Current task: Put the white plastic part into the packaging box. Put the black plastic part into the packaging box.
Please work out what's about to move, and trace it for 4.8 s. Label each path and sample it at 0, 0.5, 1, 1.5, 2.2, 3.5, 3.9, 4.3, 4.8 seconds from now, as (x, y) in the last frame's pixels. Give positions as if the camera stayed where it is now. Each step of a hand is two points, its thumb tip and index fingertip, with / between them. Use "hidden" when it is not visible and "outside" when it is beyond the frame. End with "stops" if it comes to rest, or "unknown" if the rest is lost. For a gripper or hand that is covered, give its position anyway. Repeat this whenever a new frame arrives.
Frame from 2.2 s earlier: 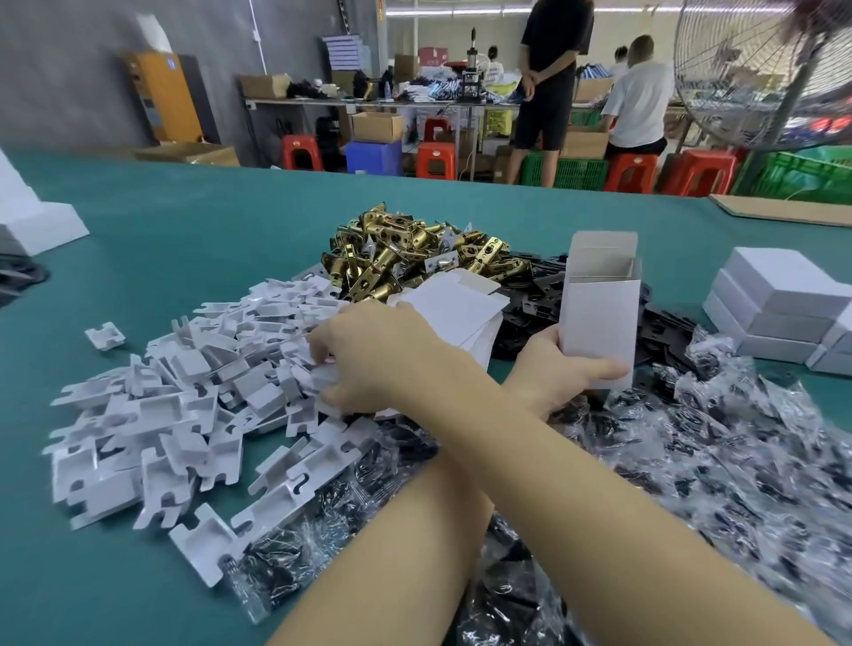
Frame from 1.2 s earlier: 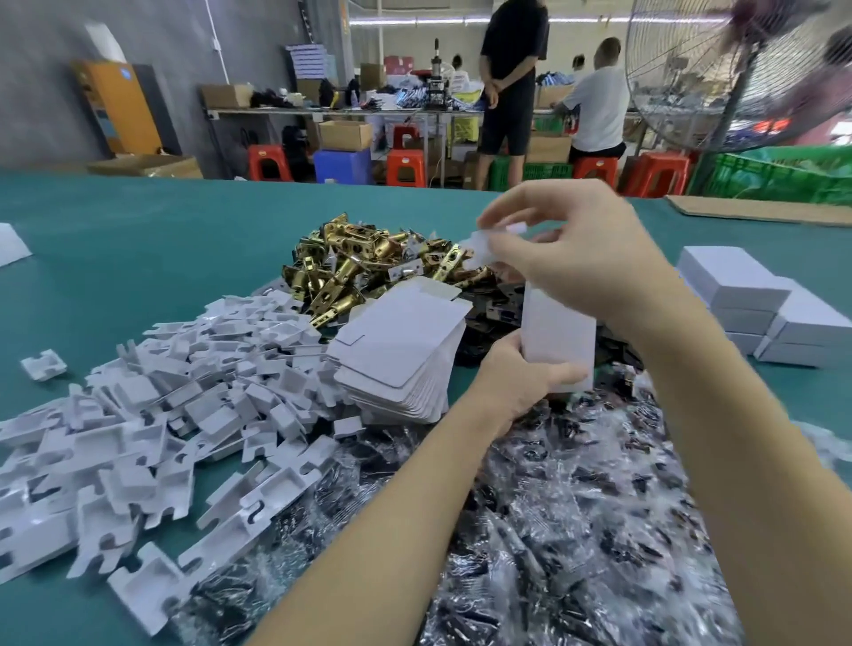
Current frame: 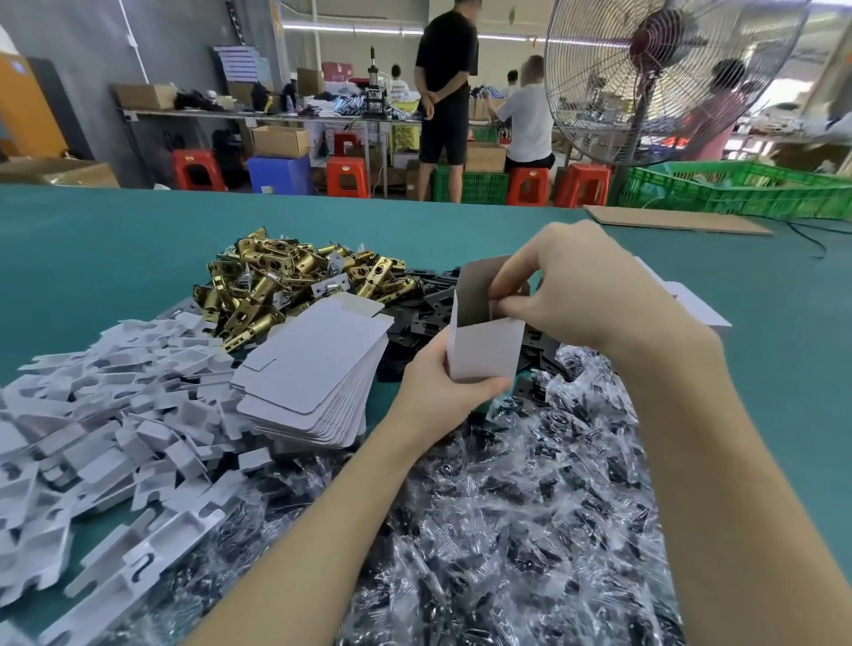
white packaging box: (485, 330) (466, 331) (463, 333) (465, 332) (468, 333) (486, 343) (474, 334) (475, 335) (481, 337)
black plastic part: hidden hidden hidden (539, 331) (548, 247) hidden hidden hidden hidden
left hand: (509, 380)/(489, 334) (493, 352)/(464, 328) (484, 352)/(460, 333) (487, 354)/(462, 334) (489, 355)/(463, 332) (507, 380)/(492, 345) (498, 367)/(476, 338) stops
right hand: (506, 296)/(482, 301) (540, 306)/(521, 298) (506, 371)/(513, 364) (517, 346)/(524, 331) (557, 270)/(538, 238) (514, 294)/(502, 307) (549, 276)/(534, 277) (547, 398)/(541, 391) (553, 246)/(556, 243)

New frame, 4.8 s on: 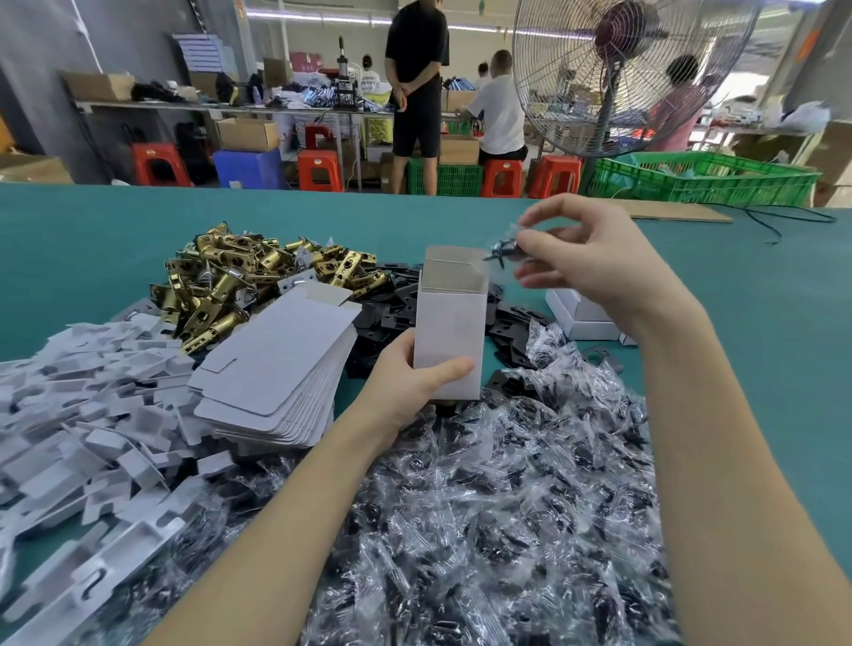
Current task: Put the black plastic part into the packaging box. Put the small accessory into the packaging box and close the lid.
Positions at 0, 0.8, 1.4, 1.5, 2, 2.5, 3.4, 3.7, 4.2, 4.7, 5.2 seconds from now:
white packaging box: (450, 329) (459, 339) (459, 339) (460, 338) (457, 336) (455, 337) (455, 339) (456, 340) (438, 344) stops
small clear bag of screws: (506, 250) (455, 289) hidden hidden hidden hidden hidden hidden hidden hidden hidden
left hand: (471, 361)/(451, 329) (482, 377)/(467, 340) (481, 377)/(466, 340) (482, 377)/(467, 340) (479, 374)/(462, 339) (479, 374)/(462, 339) (479, 384)/(472, 346) (450, 303)/(473, 318) (414, 302)/(454, 329) (431, 287)/(458, 323) (468, 331)/(455, 327)
right hand: (517, 235)/(519, 232) (456, 268)/(462, 272) (470, 292)/(456, 304) (488, 291)/(459, 311) (515, 288)/(465, 299) (498, 296)/(467, 305) (472, 300)/(448, 300) (467, 291)/(445, 300) (442, 287)/(411, 269) (436, 275)/(418, 281) (440, 287)/(432, 282)

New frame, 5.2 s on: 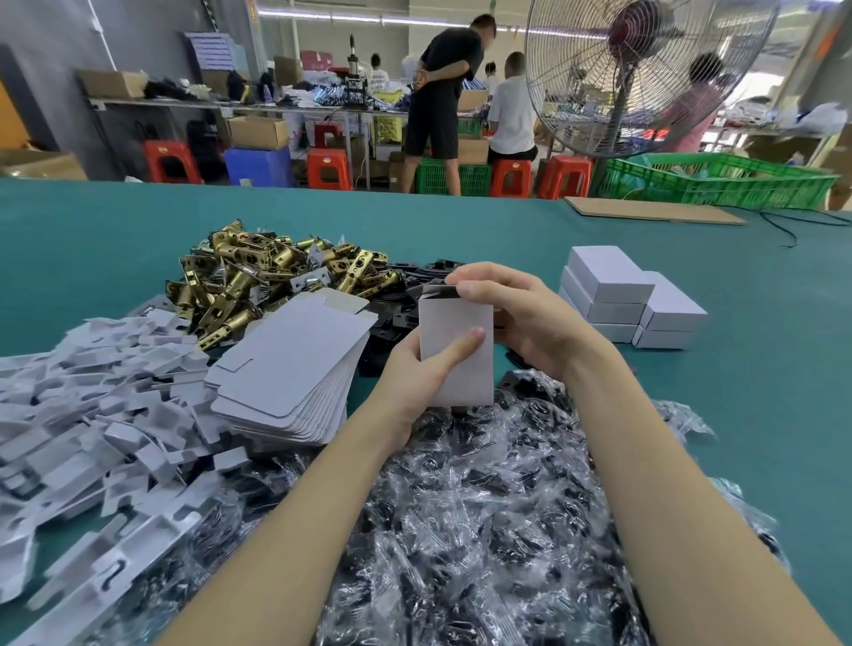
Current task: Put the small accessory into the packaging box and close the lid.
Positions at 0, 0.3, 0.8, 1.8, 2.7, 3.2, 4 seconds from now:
white packaging box: (457, 346) (457, 346) (461, 346) (460, 354) (437, 319) (579, 235) (693, 286)
left hand: (483, 332)/(468, 328) (483, 331)/(468, 328) (496, 345)/(474, 331) (494, 343)/(474, 338) (425, 304)/(429, 304) (453, 316)/(464, 334) (462, 328)/(470, 347)
right hand: (456, 288)/(447, 283) (454, 301)/(439, 278) (463, 297)/(443, 279) (443, 299)/(417, 290) (457, 352)/(454, 343) (599, 256)/(595, 267) (723, 302)/(719, 325)

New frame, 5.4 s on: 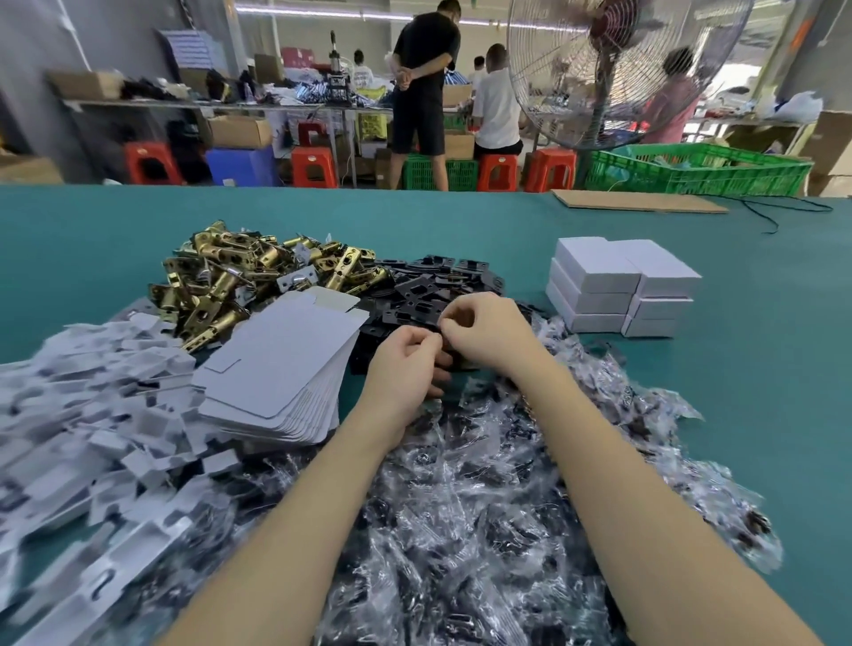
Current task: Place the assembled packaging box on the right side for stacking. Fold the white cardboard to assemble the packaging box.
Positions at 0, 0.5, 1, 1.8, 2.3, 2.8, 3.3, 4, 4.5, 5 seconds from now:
white cardboard box blank: (282, 348) (291, 351) (379, 288) (428, 312) (436, 334) (440, 324) (481, 280) (441, 287) (450, 287) (445, 281)
right hand: (446, 323)/(436, 332) (354, 329)/(315, 313) (401, 256)/(397, 242) (429, 300)/(432, 265) (454, 315)/(446, 285) (441, 278)/(450, 290) (461, 239)/(520, 244) (469, 260)/(452, 254) (482, 256)/(461, 253) (466, 252)/(475, 207)

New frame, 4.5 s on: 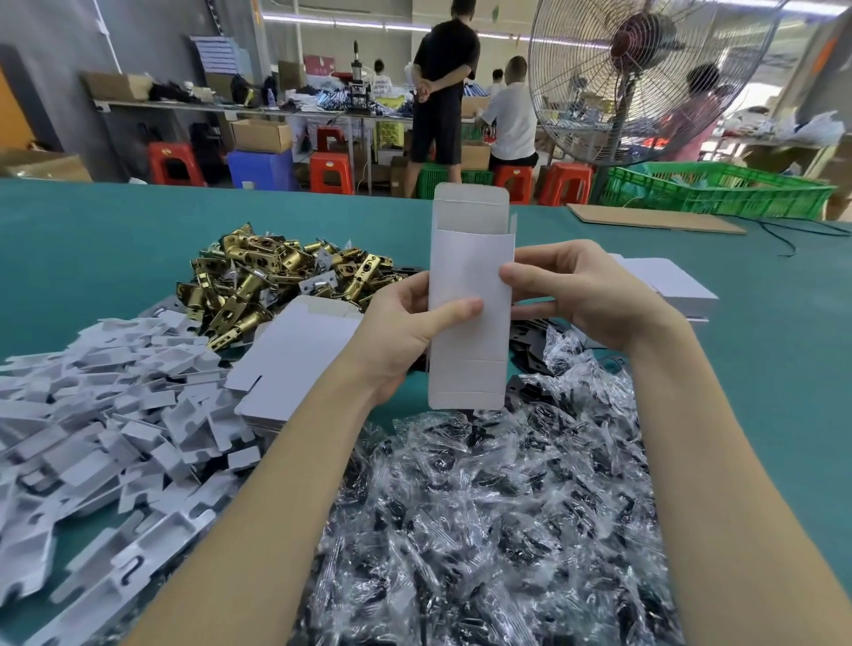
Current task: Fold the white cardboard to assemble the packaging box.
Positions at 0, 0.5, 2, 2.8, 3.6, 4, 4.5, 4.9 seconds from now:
white cardboard box blank: (470, 300) (466, 293) (477, 328) (498, 336) (513, 340) (490, 352) (483, 359) (469, 356)
left hand: (475, 305)/(471, 279) (454, 286)/(450, 266) (437, 255)/(455, 229) (455, 260)/(465, 246) (454, 259)/(464, 248) (470, 269)/(450, 256) (471, 287)/(461, 259) (462, 280)/(457, 253)
right hand: (502, 271)/(481, 267) (487, 267)/(497, 224) (489, 267)/(483, 257) (489, 254)/(501, 238) (486, 247)/(468, 247) (495, 256)/(483, 247) (503, 262)/(491, 253) (503, 267)/(490, 256)

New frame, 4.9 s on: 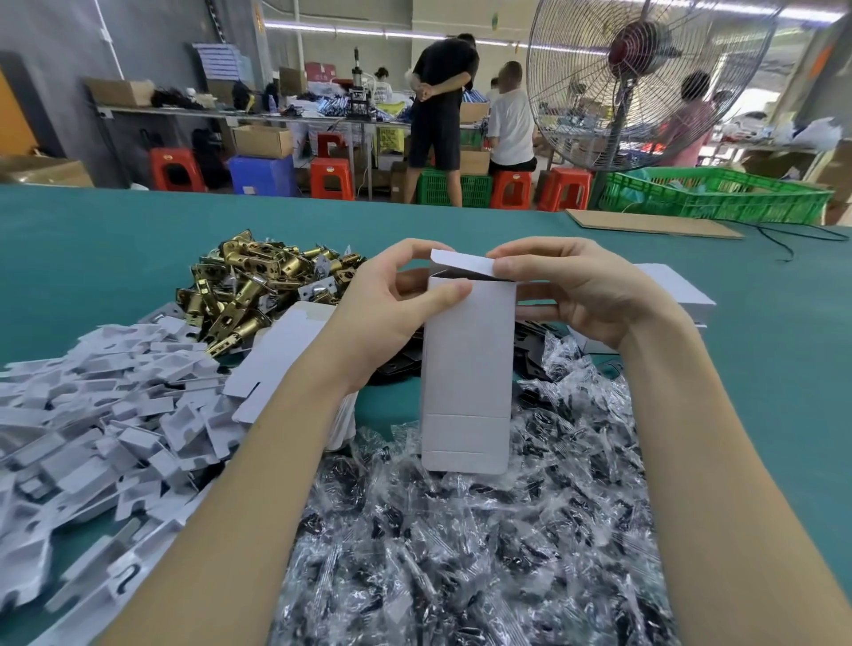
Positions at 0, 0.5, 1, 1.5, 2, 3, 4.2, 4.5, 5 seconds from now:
white cardboard box blank: (467, 362) (441, 370) (447, 350) (451, 348) (480, 340) (447, 283) (461, 290) stops
left hand: (461, 286)/(455, 260) (455, 270)/(456, 257) (428, 258)/(416, 251) (426, 248)/(427, 246) (418, 238)/(421, 245) (411, 281)/(401, 276) (421, 256)/(428, 241) (413, 258)/(415, 246) (422, 265)/(421, 253)
right hand: (501, 274)/(489, 263) (492, 282)/(474, 268) (464, 269)/(447, 244) (469, 262)/(450, 241) (463, 245)/(448, 237) (422, 322)/(459, 264) (435, 328)/(441, 265) stops

